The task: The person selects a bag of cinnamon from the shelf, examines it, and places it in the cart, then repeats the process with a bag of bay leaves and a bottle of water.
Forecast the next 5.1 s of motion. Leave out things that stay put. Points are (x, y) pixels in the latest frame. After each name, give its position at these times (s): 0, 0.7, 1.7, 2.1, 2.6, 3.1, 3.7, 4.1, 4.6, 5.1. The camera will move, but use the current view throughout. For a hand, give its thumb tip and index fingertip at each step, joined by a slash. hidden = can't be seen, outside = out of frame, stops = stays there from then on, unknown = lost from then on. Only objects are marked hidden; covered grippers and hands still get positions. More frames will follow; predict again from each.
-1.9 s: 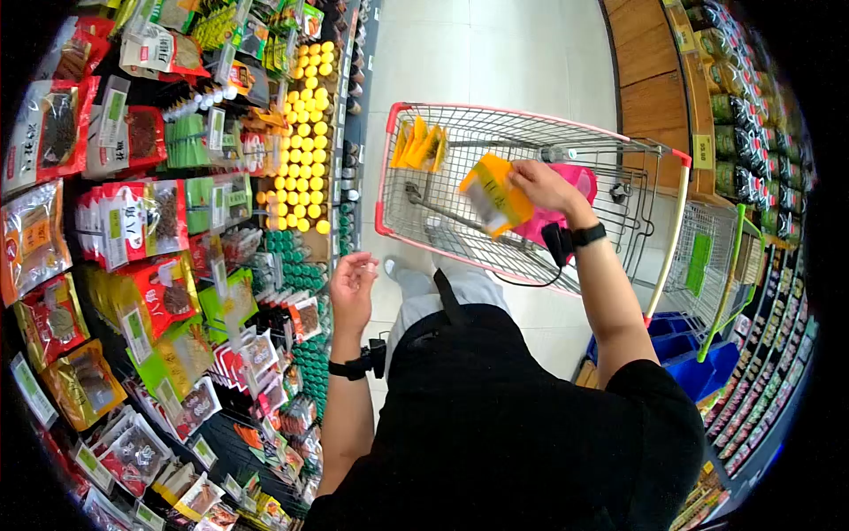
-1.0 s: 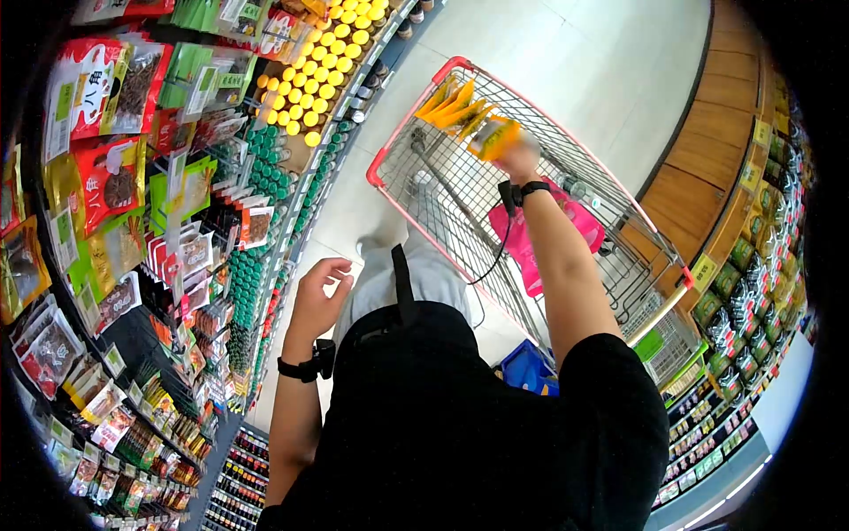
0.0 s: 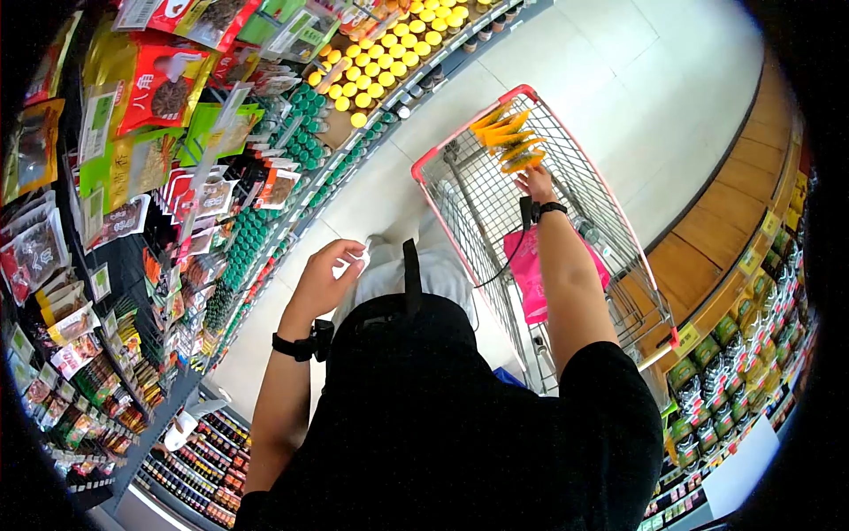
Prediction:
yellow cinnamon bag: hidden hidden hidden hidden hidden hidden (223, 345) (212, 352) (213, 328) (183, 346)
left hand: (360, 265)/(362, 251) (352, 259)/(349, 243) (239, 301)/(240, 287) (215, 313)/(214, 303) (227, 303)/(227, 293) (253, 289)/(258, 277) (236, 312)/(240, 267) (258, 302)/(262, 277) (258, 309)/(259, 289) (247, 316)/(242, 290)
right hand: (525, 162)/(521, 160) (541, 167)/(537, 161) (25, 236)/(30, 227) (23, 161)/(48, 137) (27, 175)/(30, 174) (34, 286)/(27, 274) (314, 299)/(306, 289) (297, 346)/(298, 284) (310, 302)/(316, 276) (274, 323)/(268, 312)

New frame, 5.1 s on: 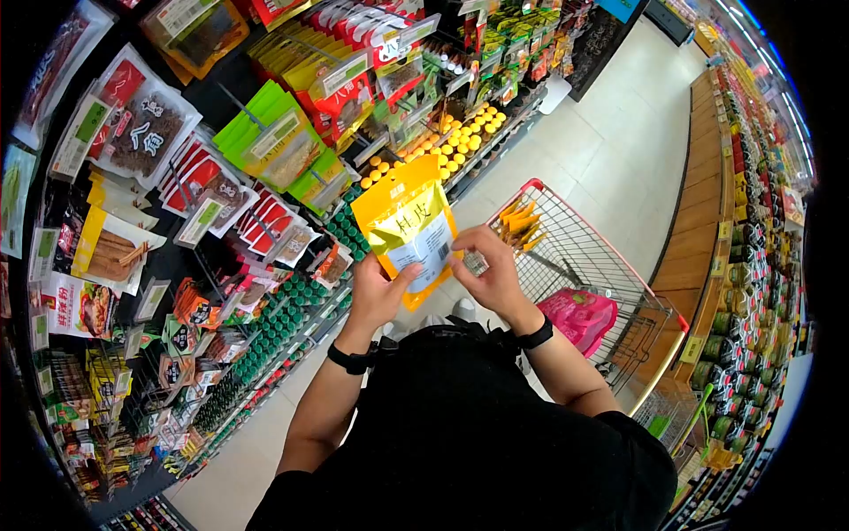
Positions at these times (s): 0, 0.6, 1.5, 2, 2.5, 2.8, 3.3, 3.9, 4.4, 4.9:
yellow cinnamon bag: (409, 231) (449, 229) (442, 257) (428, 253) (428, 256) (436, 252) (436, 237) (430, 240) (417, 244) (416, 242)
left hand: (419, 266)/(412, 249) (446, 293)/(444, 271) (429, 287)/(428, 275) (415, 287)/(416, 275) (416, 276)/(417, 256) (425, 273)/(423, 255) (425, 265)/(423, 247) (422, 267)/(417, 245) (416, 265)/(403, 237) (417, 266)/(406, 239)
right hand: (453, 264)/(457, 246) (444, 275)/(441, 245) (447, 274)/(444, 254) (433, 292)/(430, 275) (434, 295)/(432, 283) (444, 284)/(439, 266) (447, 282)/(441, 262) (445, 284)/(441, 265) (435, 290)/(429, 272) (432, 284)/(428, 269)

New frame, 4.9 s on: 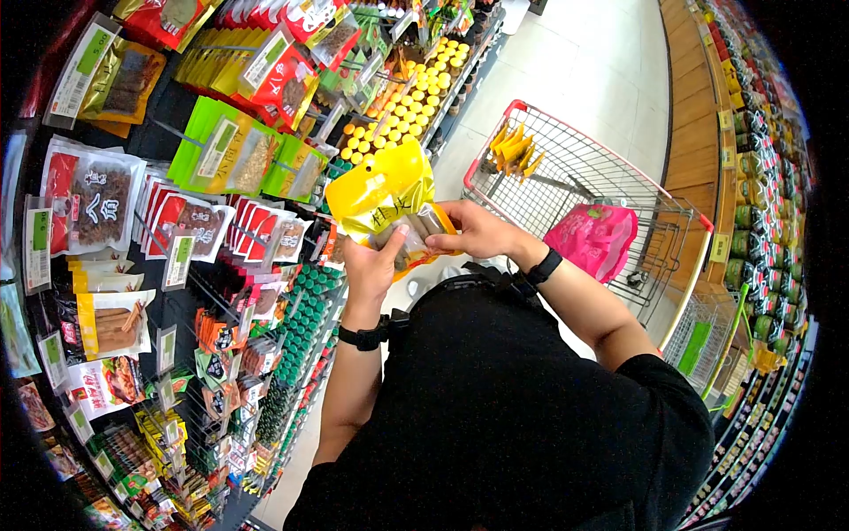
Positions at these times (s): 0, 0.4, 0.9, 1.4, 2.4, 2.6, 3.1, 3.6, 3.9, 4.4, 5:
yellow cinnamon bag: (390, 208) (409, 210) (422, 226) (423, 218) (423, 218) (435, 206) (478, 218) (464, 230) (464, 237) (470, 221) (485, 213)
left hand: (406, 229)/(387, 204) (421, 233)/(404, 205) (420, 240)/(414, 218) (434, 249)/(425, 224) (424, 246)/(423, 226) (403, 243)/(428, 219) (460, 249)/(462, 236) (453, 252)/(453, 239) (457, 266)/(461, 253) (455, 249)/(459, 240) (474, 233)/(464, 217)
right hand: (428, 245)/(420, 229) (433, 239)/(430, 222) (441, 246)/(428, 218) (445, 242)/(441, 225) (439, 223)/(441, 216) (452, 214)/(440, 194) (484, 216)/(446, 197) (467, 231)/(448, 218) (466, 237)/(436, 226) (474, 230)/(446, 198) (556, 170)/(520, 155)

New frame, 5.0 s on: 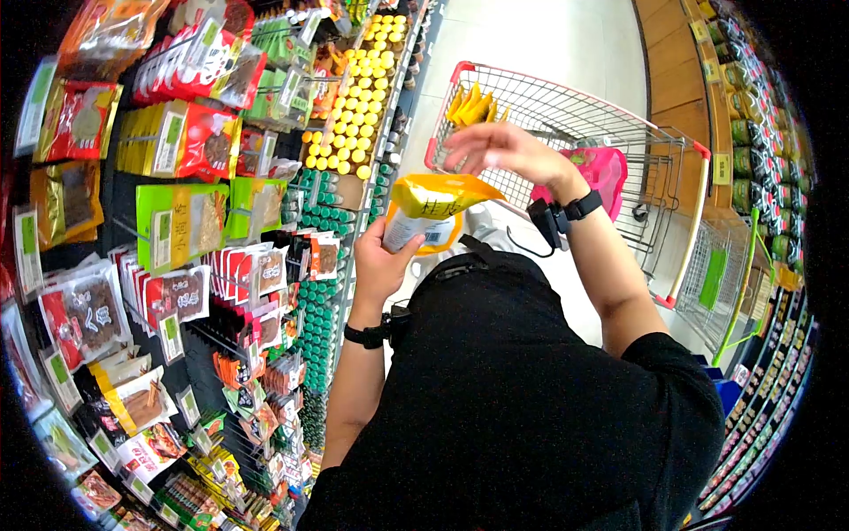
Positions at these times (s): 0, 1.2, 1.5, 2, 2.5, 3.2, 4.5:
yellow cinnamon bag: (432, 211) (508, 126) (501, 121) (499, 115) (499, 115) hidden hidden
left hand: (422, 238)/(410, 223) (472, 209)/(463, 200) (473, 208)/(464, 200) (474, 210)/(465, 202) (464, 214)/(457, 208) (387, 283)/(381, 283) (296, 311)/(293, 307)
right hand: (483, 160)/(446, 145) (507, 128)/(505, 123) (500, 127)/(502, 117) (495, 118)/(501, 116) (515, 122)/(508, 122) outside (122, 466)/(124, 453)

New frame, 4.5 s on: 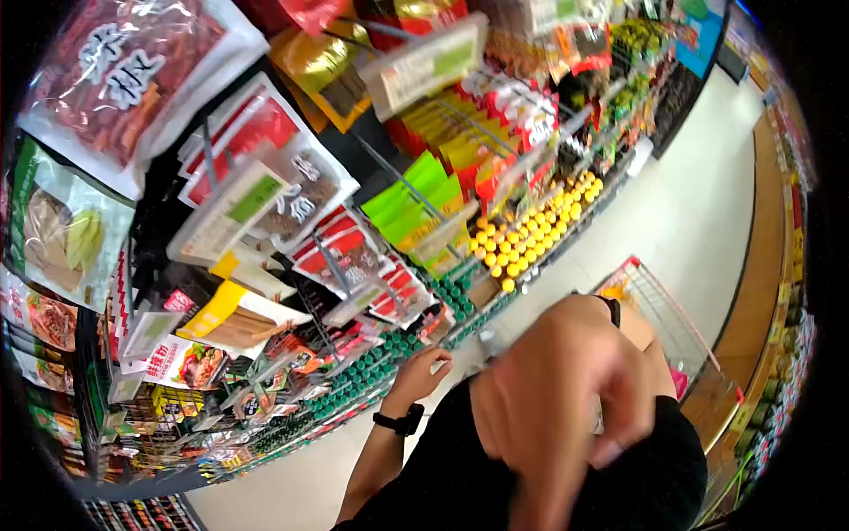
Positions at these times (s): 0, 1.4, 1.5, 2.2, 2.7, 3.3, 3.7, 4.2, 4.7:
yellow cinnamon bag: (325, 73) (351, 72) (348, 76) (460, 188) (476, 400) (545, 360) (648, 340) (649, 344) (669, 341)
left hand: (450, 364)/(447, 359) (448, 369)/(443, 362) (451, 376)/(446, 369) (465, 426)/(462, 418) (486, 423)/(500, 385) (548, 382)/(544, 357) (616, 388)/(621, 354) (640, 375)/(636, 354) (648, 365)/(644, 349)
right hand: (579, 463)/(550, 449) (385, 84)/(380, 85) (388, 82)/(384, 86) (523, 232)/(501, 204) (515, 424)/(513, 414) (555, 408)/(566, 378) (630, 370)/(626, 351) (643, 378)/(636, 363) (686, 347)/(690, 319)

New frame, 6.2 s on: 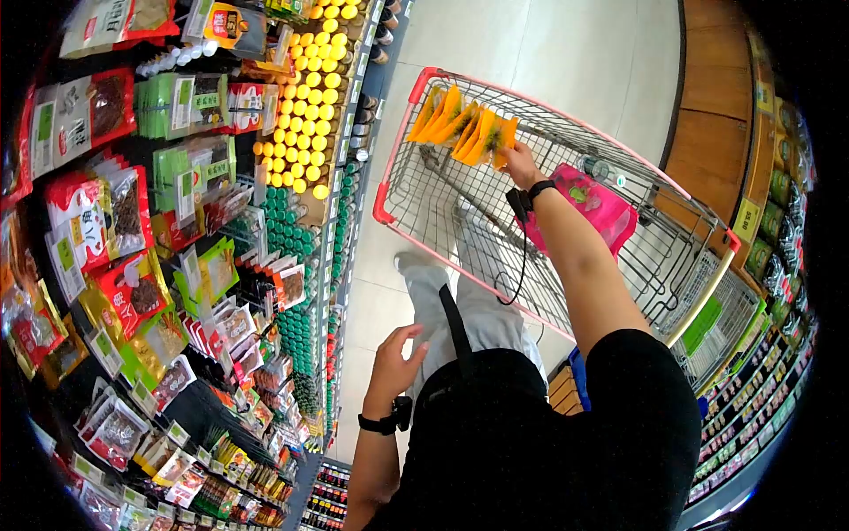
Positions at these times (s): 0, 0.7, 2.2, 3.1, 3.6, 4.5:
yellow cinnamon bag: (504, 142) (489, 137) (484, 144) stops
wire shopping cart with red trim: (547, 206) (547, 206) (547, 206) (550, 244) (573, 175) (613, 77)
left hand: (427, 344)/(420, 328) (427, 327)/(421, 311) (428, 342)/(418, 339) (361, 384)/(357, 374) (340, 356)/(338, 348) (143, 381)/(130, 365)
right hand: (500, 148)/(495, 146) (480, 137)/(485, 148) (525, 183)/(522, 185) (477, 279)/(480, 267) (493, 226)/(490, 211) (527, 128)/(526, 113)

